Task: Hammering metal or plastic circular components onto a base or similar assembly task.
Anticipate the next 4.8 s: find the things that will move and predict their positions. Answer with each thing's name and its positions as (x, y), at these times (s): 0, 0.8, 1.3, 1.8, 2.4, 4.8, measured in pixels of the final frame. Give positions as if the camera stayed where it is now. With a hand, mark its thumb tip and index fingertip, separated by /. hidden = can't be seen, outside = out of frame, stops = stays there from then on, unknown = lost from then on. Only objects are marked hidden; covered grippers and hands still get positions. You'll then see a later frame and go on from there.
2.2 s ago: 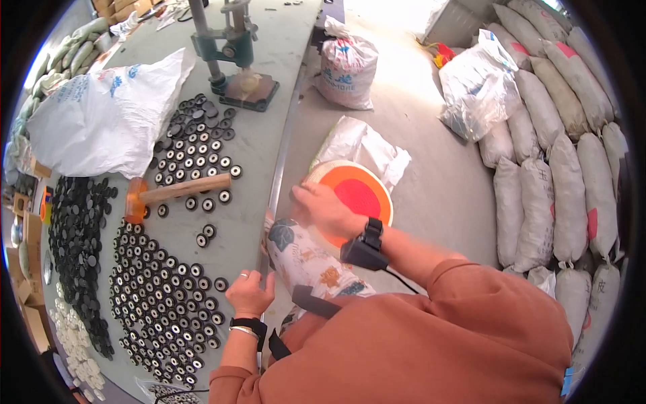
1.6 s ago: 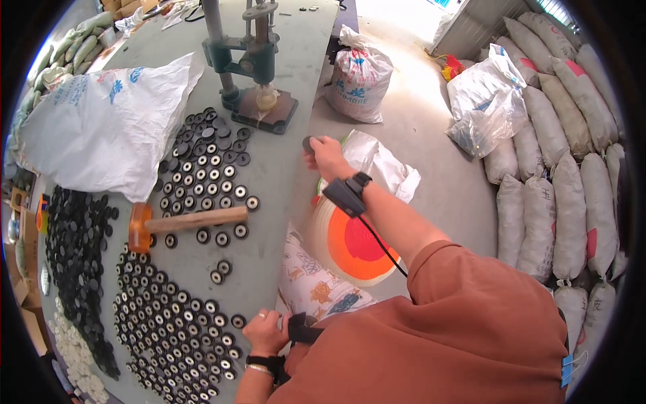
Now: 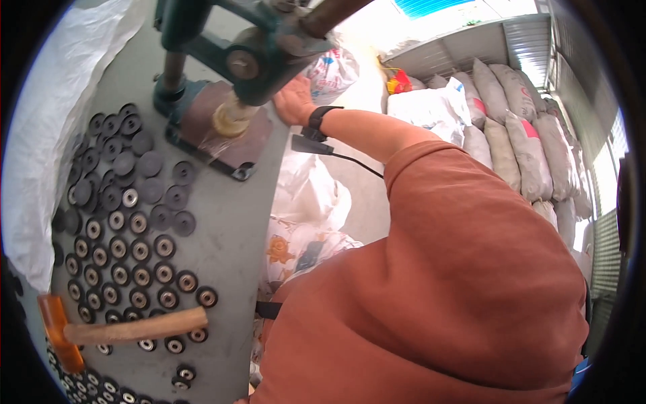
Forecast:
orange mallet with wooden handle: (111, 331) (111, 331) (111, 331) (111, 331) (111, 331) (157, 232)
left hand: (258, 403)/(254, 392) (254, 376)/(244, 377) (268, 378)/(263, 382) (306, 371)/(306, 373) (197, 389)/(185, 391) (192, 363)/(161, 379)
right hand: (272, 92)/(272, 75) (315, 167)/(316, 166) (343, 248)/(339, 252) (339, 229)/(339, 230) (148, 325)/(116, 287) (212, 248)/(186, 229)

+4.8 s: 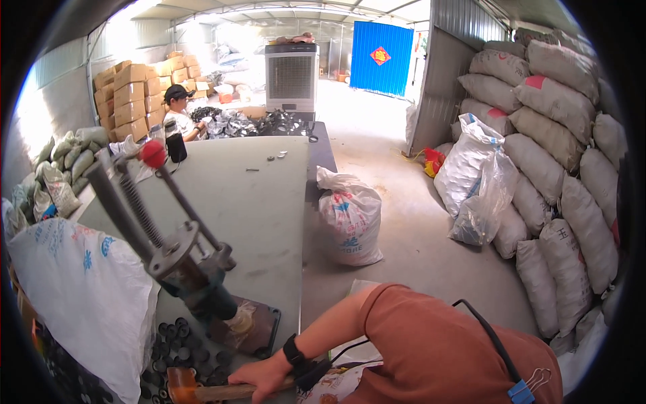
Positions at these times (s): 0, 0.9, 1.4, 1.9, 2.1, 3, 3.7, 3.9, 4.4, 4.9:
orange mallet with wooden handle: (214, 392) (220, 379) outside outside outside outside outside outside outside outside
right hand: (257, 402)/(239, 391) (259, 393)/(249, 385) outside outside outside/(246, 401) outside outside outside unknown

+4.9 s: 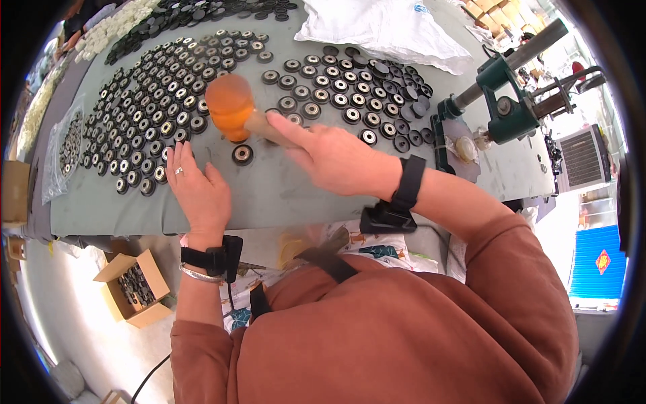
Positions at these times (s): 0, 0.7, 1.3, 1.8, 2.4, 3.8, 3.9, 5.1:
orange mallet with wooden handle: (262, 125) (221, 81) (218, 112) (265, 62) (320, 63) (338, 89) (338, 89) (326, 96)
black wheel with metal center: (242, 155) (242, 155) (242, 155) (242, 155) (257, 135) (258, 153) stops
black wheel with metal center: hidden hidden hidden (214, 107) (214, 107) (215, 112) (216, 112) (228, 107)
left hand: (205, 167)/(186, 143) (201, 180)/(180, 143) (195, 180)/(171, 149) (201, 151)/(191, 120) (268, 138)/(238, 114) (208, 114)/(207, 103) (208, 114)/(207, 102) (225, 125)/(224, 107)
right hand: (292, 144)/(279, 104) (264, 126)/(249, 76) (241, 129)/(227, 98) (285, 85)/(276, 49) (335, 93)/(334, 51) (345, 109)/(336, 87) (345, 109)/(336, 88) (340, 114)/(328, 91)

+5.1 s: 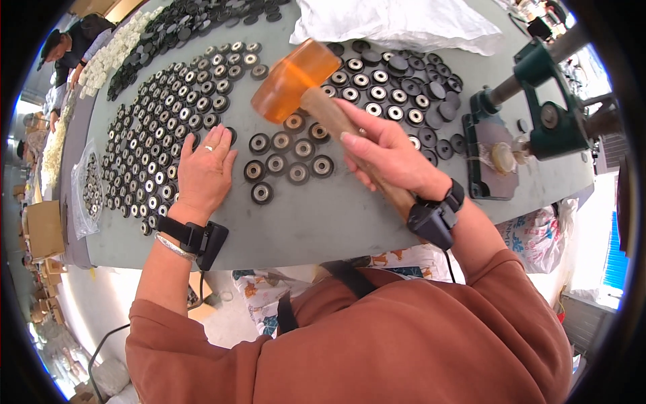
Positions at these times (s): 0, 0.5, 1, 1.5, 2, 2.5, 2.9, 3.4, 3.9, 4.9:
orange mallet with wooden handle: (328, 114) (200, 87) (272, 61) (305, 62) (265, 86) (243, 107) (235, 81) (308, 26) (319, 60) (196, 88)
black wheel with metal center: (228, 135) (231, 140) (231, 140) (245, 104) hidden hidden hidden hidden hidden hidden
left hand: (231, 152)/(226, 131) (211, 208)/(206, 191) (209, 159)/(203, 143) (248, 121)/(241, 98) (238, 155)/(217, 130) (243, 152)/(220, 125) (243, 158)/(220, 131) (257, 119)/(227, 96) (182, 149)/(181, 135) (225, 206)/(213, 190)
right hand: (345, 139)/(333, 104) (241, 134)/(221, 77) (283, 88)/(282, 52) (323, 89)/(318, 66) (286, 110)/(276, 83) (266, 123)/(244, 92) (249, 100)/(238, 73) (315, 51)/(315, 38) (344, 96)/(331, 46) (216, 103)/(206, 73)

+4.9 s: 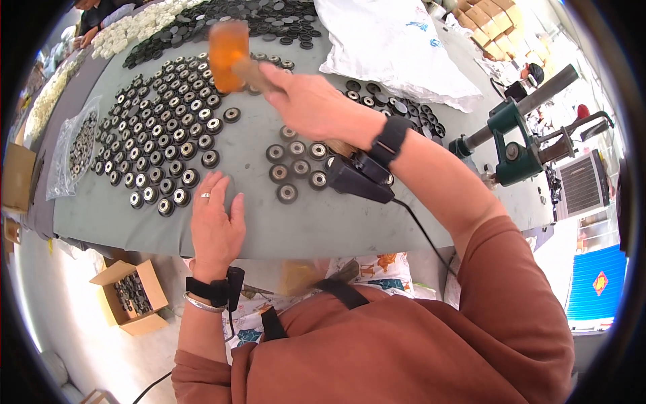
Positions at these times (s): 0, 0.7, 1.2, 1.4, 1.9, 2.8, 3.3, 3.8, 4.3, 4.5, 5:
orange mallet with wooden handle: (254, 76) (232, 122) (261, 118) (315, 102) (357, 111) (198, 114) (204, 160) (208, 180) (271, 111) (190, 103) (175, 150)
right hand: (271, 95)/(264, 68) (252, 142)/(238, 112) (291, 149)/(278, 108) (337, 141)/(332, 97) (375, 153)/(370, 112) (236, 158)/(218, 104) (251, 195)/(222, 148) (241, 201)/(223, 167) (300, 145)/(287, 99) (220, 138)/(208, 94) (202, 163)/(187, 123)

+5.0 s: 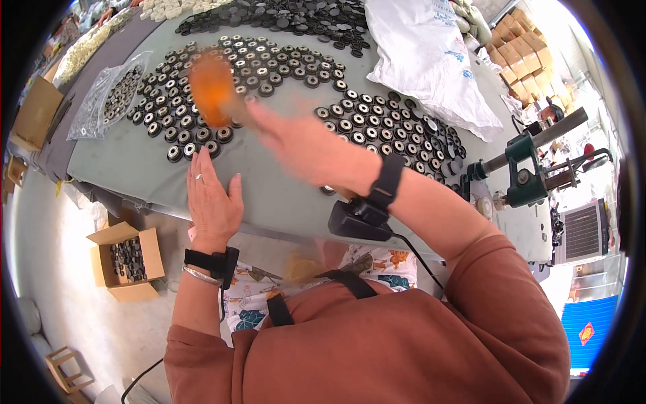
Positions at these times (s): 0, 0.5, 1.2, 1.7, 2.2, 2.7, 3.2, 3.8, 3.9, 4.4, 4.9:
orange mallet with wooden handle: (240, 109) (242, 129) (345, 98) (271, 85) (292, 56) (333, 43) (394, 78) (395, 69) (391, 81) (358, 62) (351, 67)
left hand: (234, 178)/(204, 148) (213, 176)/(196, 146) (294, 162)/(282, 124) (304, 175)/(292, 133) (308, 184)/(293, 139) (275, 125)/(264, 93) (295, 117)/(291, 91) (299, 115)/(294, 94) (297, 118)/(296, 97) (299, 125)/(300, 101) (300, 122)/(301, 99)
right hand: (264, 127)/(256, 89) (260, 151)/(246, 121) (359, 130)/(356, 102) (283, 101)/(273, 81) (304, 70)/(298, 53) (345, 63)/(338, 52) (404, 103)/(400, 78) (400, 100)/(402, 75) (398, 103)/(399, 81) (366, 80)/(365, 62) (361, 85)/(358, 65)

